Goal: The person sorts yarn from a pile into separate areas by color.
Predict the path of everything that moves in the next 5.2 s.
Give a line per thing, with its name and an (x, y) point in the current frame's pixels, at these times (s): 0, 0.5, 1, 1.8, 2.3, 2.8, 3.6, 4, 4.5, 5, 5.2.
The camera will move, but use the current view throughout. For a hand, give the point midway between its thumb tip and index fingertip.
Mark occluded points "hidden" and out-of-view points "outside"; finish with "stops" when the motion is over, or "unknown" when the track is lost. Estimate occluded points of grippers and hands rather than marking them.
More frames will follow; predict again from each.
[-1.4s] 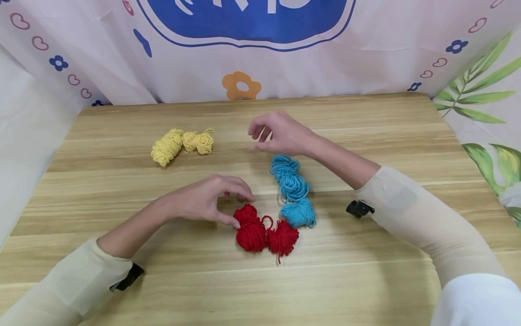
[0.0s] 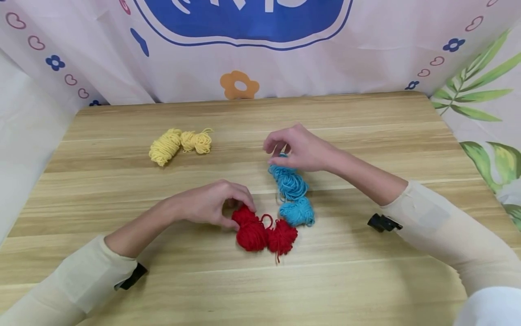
large red yarn bundle: (249, 229) (249, 228) (248, 226) (247, 216) (245, 206) (245, 198) (244, 191) (245, 188) (244, 185) (244, 178) (244, 177)
left hand: (241, 223) (239, 222) (237, 219) (234, 208) (232, 198) (230, 190) (229, 184) (229, 181) (228, 179) (228, 173) (228, 171)
right hand: (260, 158) (263, 162) (264, 163) (266, 166) (270, 167) (272, 166) (277, 169) (279, 170) (279, 175) (280, 179) (281, 181)

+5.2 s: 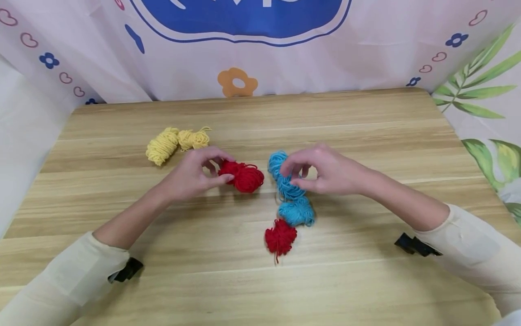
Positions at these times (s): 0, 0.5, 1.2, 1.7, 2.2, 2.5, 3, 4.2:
large red yarn bundle: (243, 177) (243, 173) (245, 164) (246, 162) (247, 160) (248, 159) (248, 160) (249, 151)
left hand: (227, 171) (226, 168) (228, 161) (229, 158) (231, 156) (231, 156) (232, 156) (233, 148)
right hand: (280, 181) (279, 190) (273, 207) (271, 214) (271, 220) (271, 225) (271, 229) (272, 238)

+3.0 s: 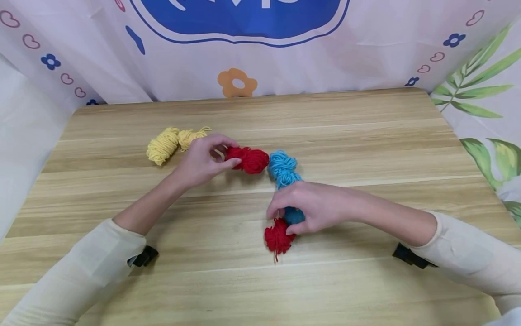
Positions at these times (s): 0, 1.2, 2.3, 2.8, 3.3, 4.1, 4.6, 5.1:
large red yarn bundle: (247, 159) (249, 151) (251, 147) (253, 147) (253, 143) (254, 140) stops
left hand: (232, 155) (233, 148) (235, 144) (238, 143) (238, 141) stops

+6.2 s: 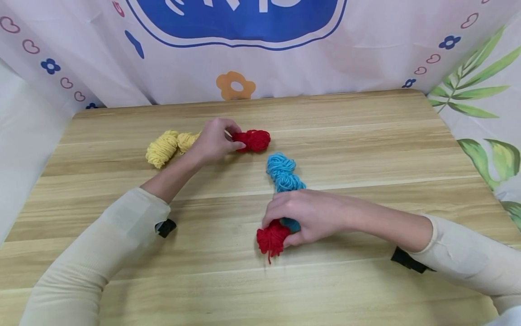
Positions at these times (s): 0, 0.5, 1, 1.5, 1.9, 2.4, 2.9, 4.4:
small red yarn bundle: (273, 238) (273, 228) (273, 212) (274, 204) (275, 201) (277, 191) (280, 182) (287, 162)
right hand: (265, 239) (266, 230) (268, 214) (270, 205) (271, 203) (273, 192) (277, 184) (283, 164)

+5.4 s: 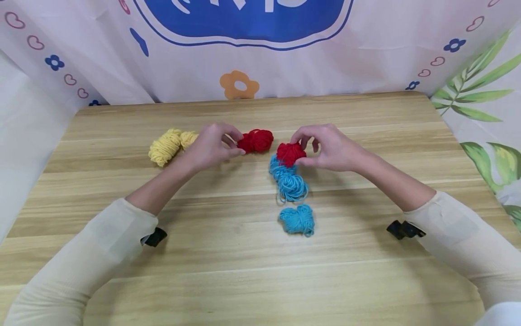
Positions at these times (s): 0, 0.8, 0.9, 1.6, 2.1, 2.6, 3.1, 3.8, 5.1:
small red yarn bundle: (291, 154) (291, 147) (291, 146) (292, 136) (291, 134) (289, 136) (288, 137) (285, 139) (285, 140)
left hand: (236, 148) (243, 153) (244, 154) (252, 157) (258, 162) (261, 165) (263, 168) (265, 173) (274, 180)
right hand: (286, 155) (287, 148) (287, 148) (288, 138) (287, 136) (284, 137) (283, 139) (281, 141) (279, 142)

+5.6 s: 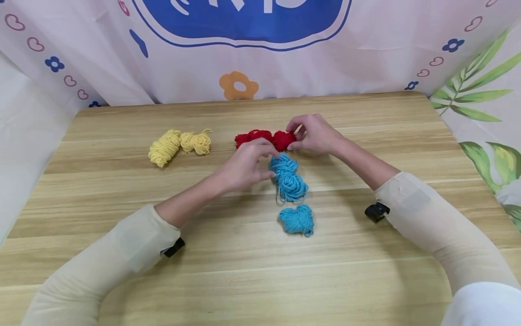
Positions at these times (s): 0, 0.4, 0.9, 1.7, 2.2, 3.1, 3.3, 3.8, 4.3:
large blue yarn bundle: (288, 177) (288, 179) (288, 180) (289, 180) (290, 179) (290, 178) (291, 176) (292, 166) (296, 153)
left hand: (271, 167) (272, 167) (270, 175) (271, 177) (271, 176) (272, 175) (272, 172) (274, 163) (277, 153)
right hand: (281, 141) (281, 142) (284, 140) (291, 140) (297, 142) (305, 148) (309, 149) (314, 153) (316, 158)

